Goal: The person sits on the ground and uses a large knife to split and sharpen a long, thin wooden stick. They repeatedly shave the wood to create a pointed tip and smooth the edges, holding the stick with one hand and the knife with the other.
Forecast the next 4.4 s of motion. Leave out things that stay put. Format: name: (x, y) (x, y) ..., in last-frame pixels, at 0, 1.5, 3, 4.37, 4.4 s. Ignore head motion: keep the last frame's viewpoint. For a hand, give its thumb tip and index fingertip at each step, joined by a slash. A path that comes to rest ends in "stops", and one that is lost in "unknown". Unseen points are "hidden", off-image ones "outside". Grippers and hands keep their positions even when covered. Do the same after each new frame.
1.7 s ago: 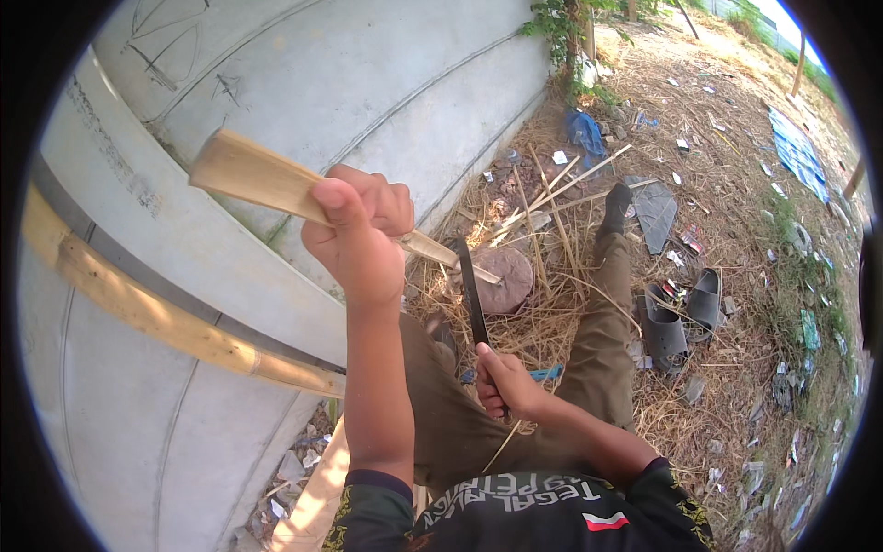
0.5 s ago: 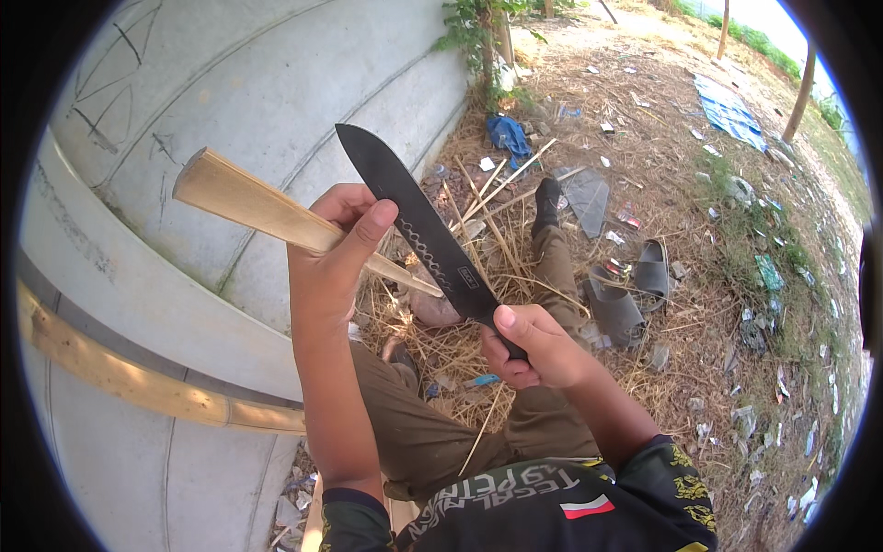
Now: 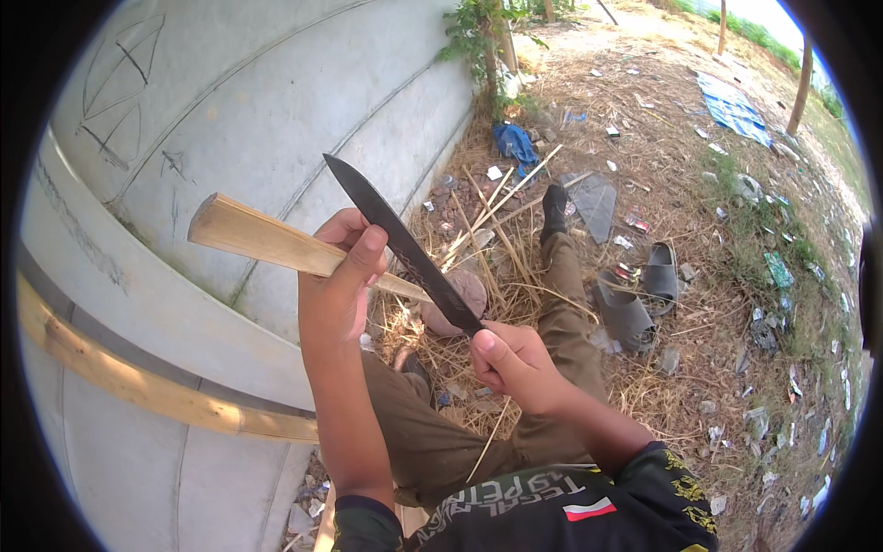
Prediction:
long bamboo stick: (320, 258) (335, 296) (326, 266) (320, 251) (320, 251)
large black knife: (418, 259) (439, 275) (525, 269) (602, 175) (631, 184)
left hand: (375, 224)/(378, 221) (397, 237)/(397, 255) (169, 226)/(225, 243) (157, 213)/(230, 220) (156, 214)/(229, 222)
right hand: (483, 328)/(489, 370) (497, 334)/(516, 311) (489, 301)/(478, 324) (598, 210)/(579, 234) (624, 204)/(599, 223)

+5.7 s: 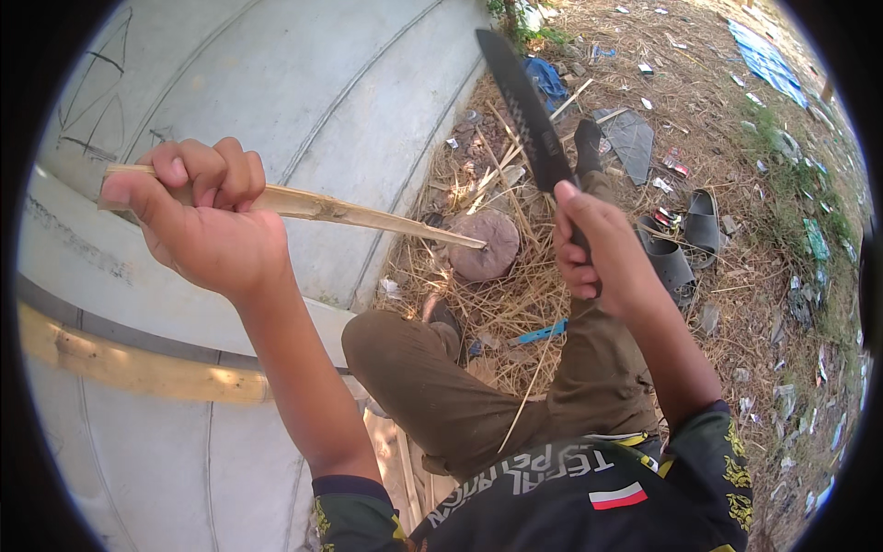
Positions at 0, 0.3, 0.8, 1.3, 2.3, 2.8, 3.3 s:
long bamboo stick: (315, 207) (363, 182) (358, 175) (350, 193) (366, 195) (369, 204) (351, 195)
large black knife: (545, 155) (474, 264) (480, 251) (490, 277) (472, 268) (472, 263) (469, 256)
left hand: (96, 194)/(185, 183) (114, 153)/(223, 151) (126, 117)/(241, 127) (123, 132)/(247, 142) (109, 179)/(242, 164) (122, 157)/(257, 154) (135, 98)/(236, 124)
right hand: (566, 188)/(572, 232) (518, 267)/(517, 293) (495, 294)/(504, 313) (494, 271)/(506, 295) (507, 296)/(509, 306) (522, 264)/(520, 284) (506, 266)/(512, 285)

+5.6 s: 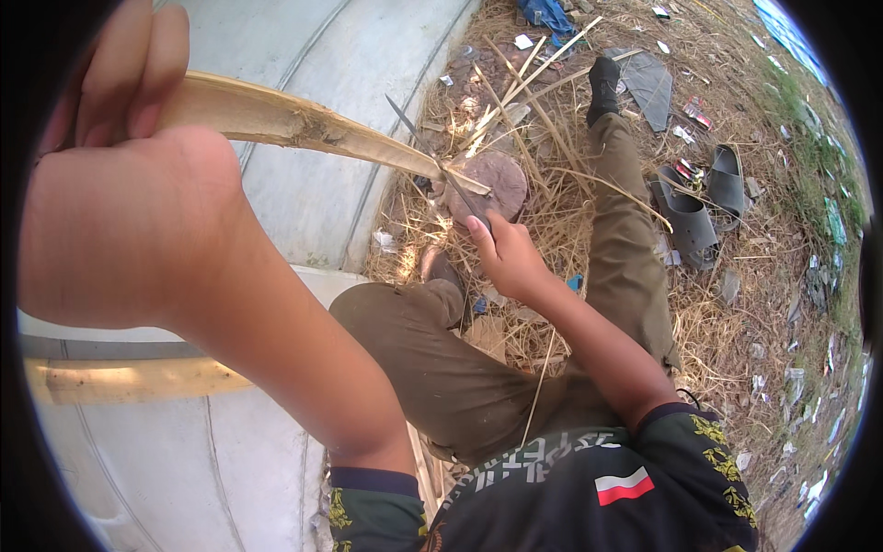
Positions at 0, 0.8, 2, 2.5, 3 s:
long bamboo stick: hidden (330, 97) (277, 145) (289, 174) (225, 205)
large black knife: (451, 182) (418, 151) (435, 194) (493, 204) (494, 221)
right hand: (467, 219)/(485, 242) (456, 200)/(468, 231) (454, 198)/(461, 226) (499, 211)/(508, 240) (486, 234)/(496, 255)

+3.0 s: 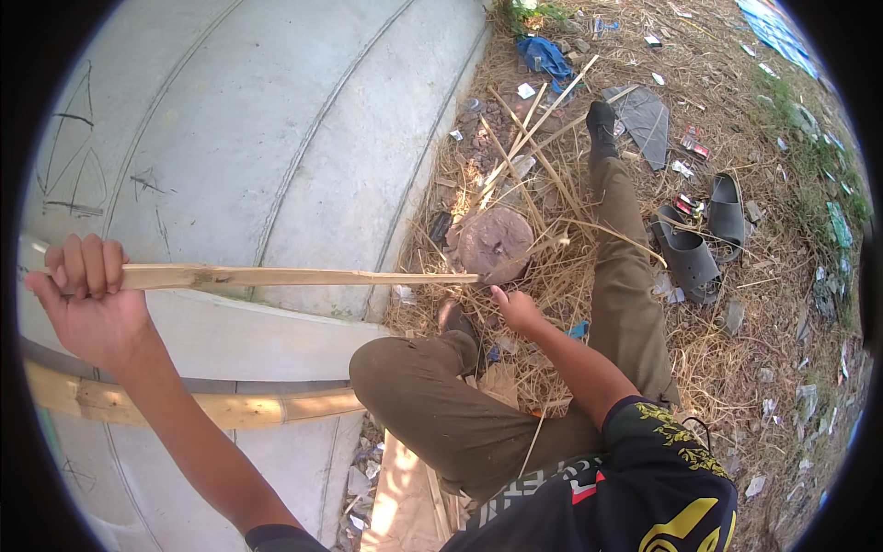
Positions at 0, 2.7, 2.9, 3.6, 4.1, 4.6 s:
long bamboo stick: (262, 277) (271, 327) (333, 359) (464, 281) (427, 318) (301, 258)
large black knife: (504, 276) (546, 235) (585, 201) (739, 228) (720, 234) (556, 260)
right hand: (496, 289)/(507, 308) (549, 232)/(544, 265) (587, 201)/(573, 232) (720, 260)/(719, 256) (670, 286)/(686, 284) (542, 261)/(548, 278)

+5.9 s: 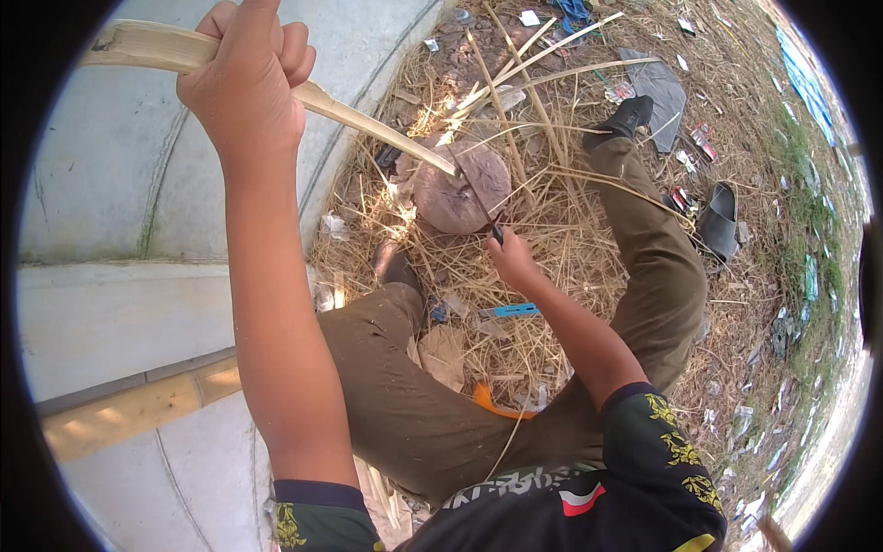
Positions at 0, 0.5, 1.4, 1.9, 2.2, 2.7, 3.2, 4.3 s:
long bamboo stick: (283, 83) (300, 79) (278, 96) (312, 95) (339, 80) (362, 87) (332, 81) (353, 58)
large black knife: (479, 200) (482, 183) (487, 240) (558, 86) (487, 197) (485, 203) (486, 219) (499, 214)
left hand: outside/(233, 65) outside/(239, 52) (311, 20)/(248, 88) outside/(239, 75) outside/(262, 50) (377, 0)/(279, 51) outside/(256, 54) outside/(325, 41)
right hand: (490, 238)/(496, 239) (482, 216)/(488, 223) (492, 266)/(499, 278) (538, 113)/(540, 144) (487, 214)/(490, 232) (488, 230)/(495, 246) (485, 247)/(492, 263) (492, 241)/(499, 248)

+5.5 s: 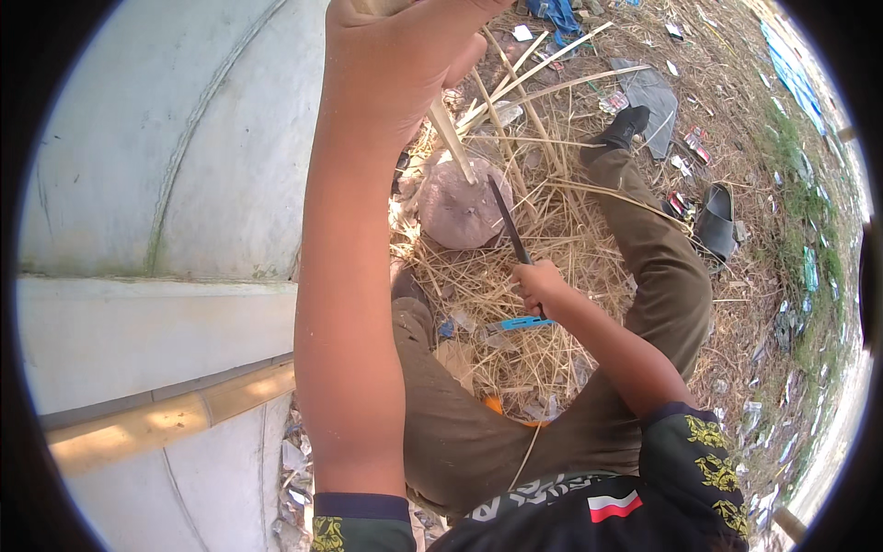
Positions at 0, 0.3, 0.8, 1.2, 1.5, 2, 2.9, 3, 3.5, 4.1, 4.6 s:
long bamboo stick: (425, 94) (434, 110) (459, 126) (431, 96) (418, 78) (443, 81) (281, 178) (293, 182) (489, 169) (537, 236) (119, 462)
large black knife: (516, 243) (674, 147) (650, 92) (512, 237) (493, 232) (497, 222) (515, 177) (495, 193) (520, 226) (540, 224) (564, 229)
left hand: outside/(463, 24) outside/(454, 14) outside/(513, 15) outside/(455, 15) outside/(424, 5) outside/(429, 20) (195, 67)/(185, 153) (228, 56)/(209, 135) (452, 190)/(450, 134) (566, 339)/(561, 318) unknown
right hand: (513, 269)/(521, 276) (545, 178)/(555, 200) (558, 133)/(576, 165) (509, 262)/(518, 266) (491, 252)/(501, 261) (489, 244)/(495, 255) (492, 218)/(494, 230) (491, 244)/(491, 249) (519, 265)/(525, 280) (537, 233)/(539, 256) (547, 238)/(555, 248)

